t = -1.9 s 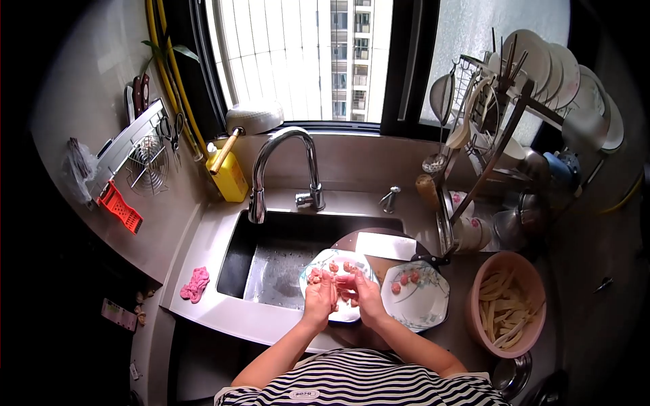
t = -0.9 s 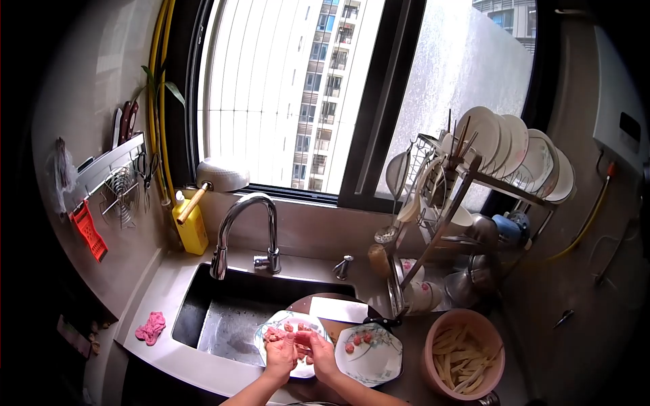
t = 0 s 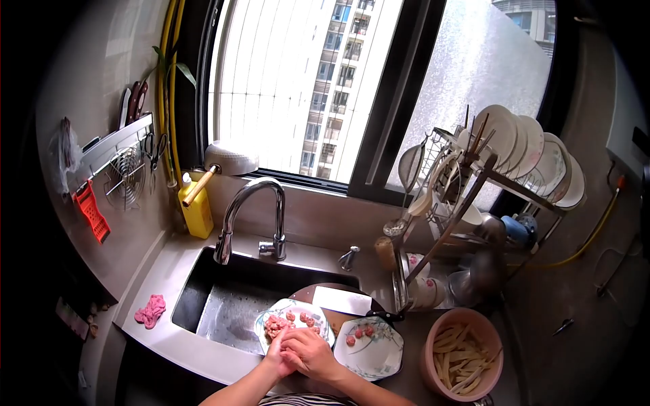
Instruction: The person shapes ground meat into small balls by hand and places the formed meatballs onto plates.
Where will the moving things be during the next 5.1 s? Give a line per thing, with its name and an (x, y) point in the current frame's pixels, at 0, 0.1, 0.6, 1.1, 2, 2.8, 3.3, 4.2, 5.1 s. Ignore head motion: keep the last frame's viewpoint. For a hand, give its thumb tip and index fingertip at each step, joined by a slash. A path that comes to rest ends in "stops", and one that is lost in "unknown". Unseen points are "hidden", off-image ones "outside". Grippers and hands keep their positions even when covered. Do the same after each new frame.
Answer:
left hand: (288, 325)/(301, 332) (288, 326)/(299, 336) (326, 347)/(316, 343) (287, 321)/(309, 323) (329, 342)/(323, 335) (293, 308)/(309, 300) (296, 316)/(312, 309) (284, 313)/(310, 310) (281, 312)/(309, 310)
right hand: (285, 351)/(286, 346) (286, 351)/(286, 345) (322, 322)/(304, 325) (287, 353)/(290, 340) (327, 319)/(310, 323) (291, 332)/(294, 298) (290, 318)/(295, 287) (287, 330)/(297, 296) (286, 335)/(301, 300)

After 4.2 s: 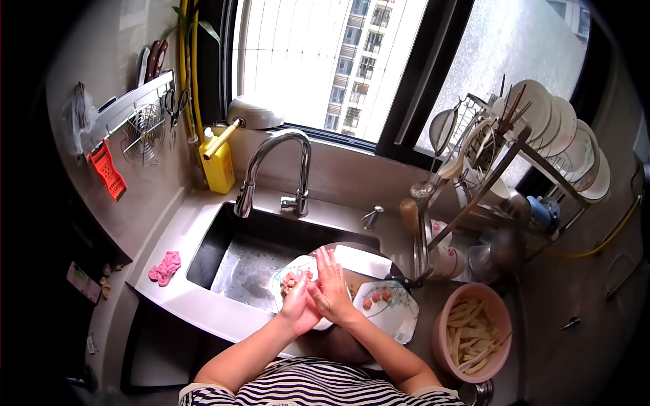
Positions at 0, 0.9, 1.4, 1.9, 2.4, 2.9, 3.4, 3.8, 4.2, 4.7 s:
left hand: (304, 269)/(330, 267) (301, 268)/(329, 267) (299, 267)/(328, 267) (305, 270)/(331, 269) (305, 273)/(332, 272) (310, 275)/(331, 269) (298, 268)/(302, 294) (329, 292)/(327, 285) (295, 274)/(313, 284) (334, 299)/(331, 293)
right hand: (305, 287)/(319, 252) (304, 292)/(323, 256) (291, 313)/(306, 270) (289, 322)/(300, 274) (293, 309)/(305, 265) (296, 295)/(309, 259) (318, 280)/(320, 260) (332, 279)/(312, 278) (314, 289)/(307, 274) (336, 277)/(318, 280)

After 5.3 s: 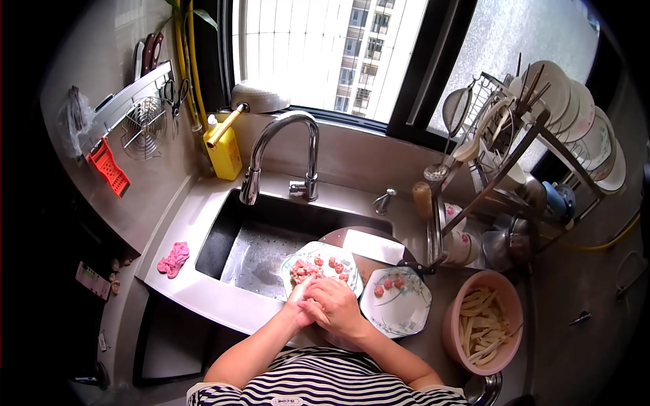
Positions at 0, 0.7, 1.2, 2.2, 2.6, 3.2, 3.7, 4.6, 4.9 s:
left hand: (315, 274)/(331, 277) (345, 290)/(341, 288) (308, 272)/(321, 283) (345, 288)/(343, 281) (310, 270)/(321, 275) (356, 310)/(351, 276) (312, 272)/(327, 279) (319, 272)/(332, 289) (315, 268)/(332, 280)
right hand: (303, 302)/(310, 297) (345, 270)/(320, 268) (380, 293)/(359, 304) (350, 272)/(336, 274) (385, 311)/(390, 295) (351, 275)/(335, 277) (321, 313)/(322, 301) (476, 312)/(438, 309) (326, 310)/(322, 295)

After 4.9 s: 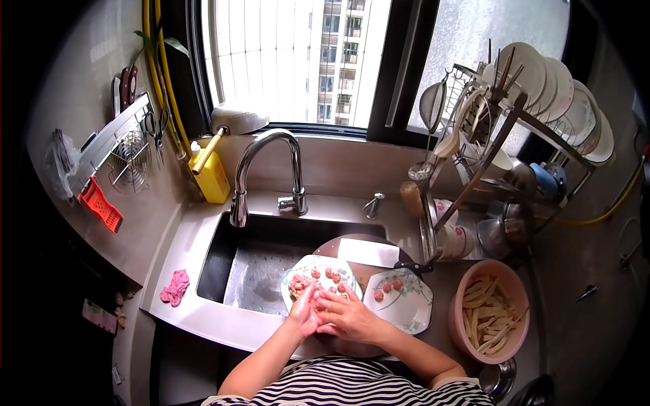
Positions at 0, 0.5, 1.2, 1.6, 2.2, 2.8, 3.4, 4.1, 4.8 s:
small pink meatball: hidden hidden (305, 309) (309, 309) (327, 300) (327, 296) (327, 293) (395, 287) (406, 285)
left hand: (311, 282)/(329, 291) (345, 305)/(341, 301) (295, 289)/(308, 294) (297, 283)/(318, 296) (287, 281)/(306, 286) (346, 307)/(347, 305) (302, 289)/(305, 309) (296, 286)/(310, 292) (298, 287)/(306, 291)
right hand: (326, 322)/(319, 308) (342, 285)/(323, 291) (466, 313)/(445, 295) (332, 305)/(329, 297) (338, 289)/(317, 292) (346, 298)/(329, 303) (344, 295)/(331, 289) (393, 287)/(393, 279) (405, 288)/(408, 282)

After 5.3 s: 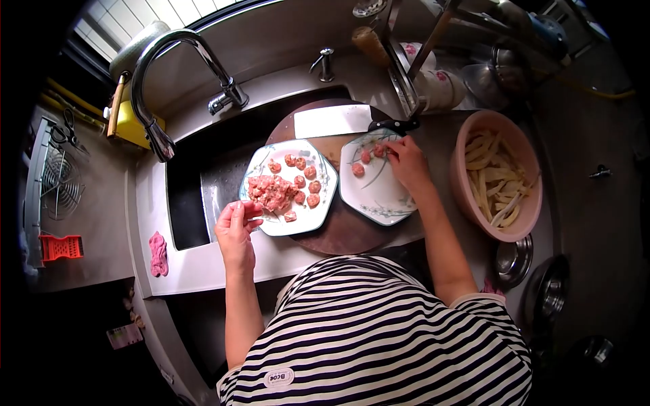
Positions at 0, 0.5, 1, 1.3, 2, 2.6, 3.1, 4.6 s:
small lump of ground meat: hidden hidden (274, 186) (278, 194) (269, 191) (255, 199) (278, 194) hidden
left hand: (238, 203)/(249, 203) (260, 207)/(249, 197) (274, 211)/(264, 191) (273, 209)/(266, 194) (249, 202)/(249, 195) (246, 187)/(263, 177) (265, 189)/(276, 185) (248, 207)/(289, 189)
right hand: (389, 155)/(389, 143) (301, 195)/(294, 180) (281, 186)/(276, 182) (291, 199)/(280, 184) (282, 193)/(275, 183) (271, 218)/(256, 208) (278, 196)/(282, 186) (270, 204)/(268, 204)

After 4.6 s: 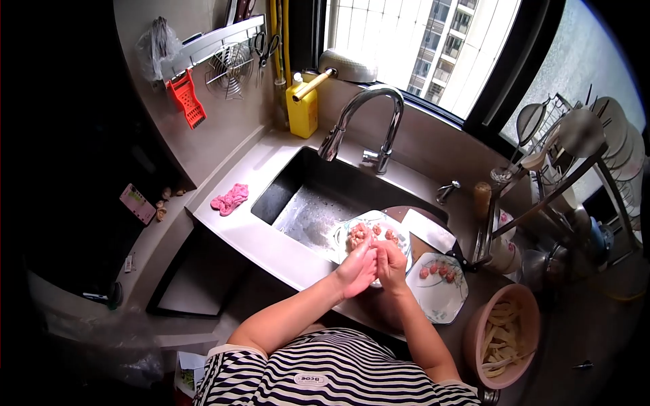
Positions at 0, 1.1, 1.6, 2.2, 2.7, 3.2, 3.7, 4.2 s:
left hand: (371, 236)/(396, 248) (398, 258)/(399, 252) (359, 223)/(374, 229) (360, 229)/(364, 221) (339, 207)/(353, 218) (371, 229)/(366, 233) (353, 215)/(361, 225) (350, 222)/(363, 226)
right hand: (379, 246)/(376, 245) (402, 251)/(384, 244) (363, 244)/(367, 227) (382, 230)/(372, 234) (331, 227)/(332, 225) (377, 222)/(354, 218) (383, 223)/(376, 241) (348, 226)/(348, 219)

